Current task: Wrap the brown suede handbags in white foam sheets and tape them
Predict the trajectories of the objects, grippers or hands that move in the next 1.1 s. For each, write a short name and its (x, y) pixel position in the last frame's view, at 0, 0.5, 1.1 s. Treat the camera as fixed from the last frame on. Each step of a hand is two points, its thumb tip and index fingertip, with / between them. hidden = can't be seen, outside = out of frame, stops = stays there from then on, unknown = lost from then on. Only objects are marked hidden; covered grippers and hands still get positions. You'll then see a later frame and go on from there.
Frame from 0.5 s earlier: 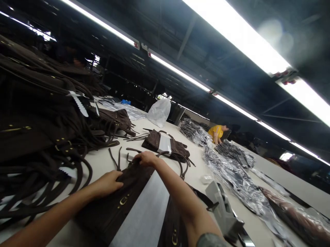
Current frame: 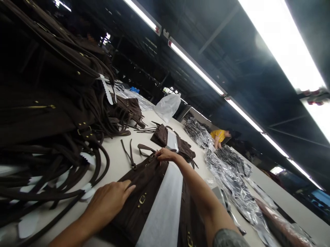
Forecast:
left hand: (132, 186)/(129, 193) (138, 161)/(141, 168) (138, 163)/(145, 161)
right hand: (161, 159)/(155, 162) (150, 177)/(146, 177) (155, 174)/(150, 177)

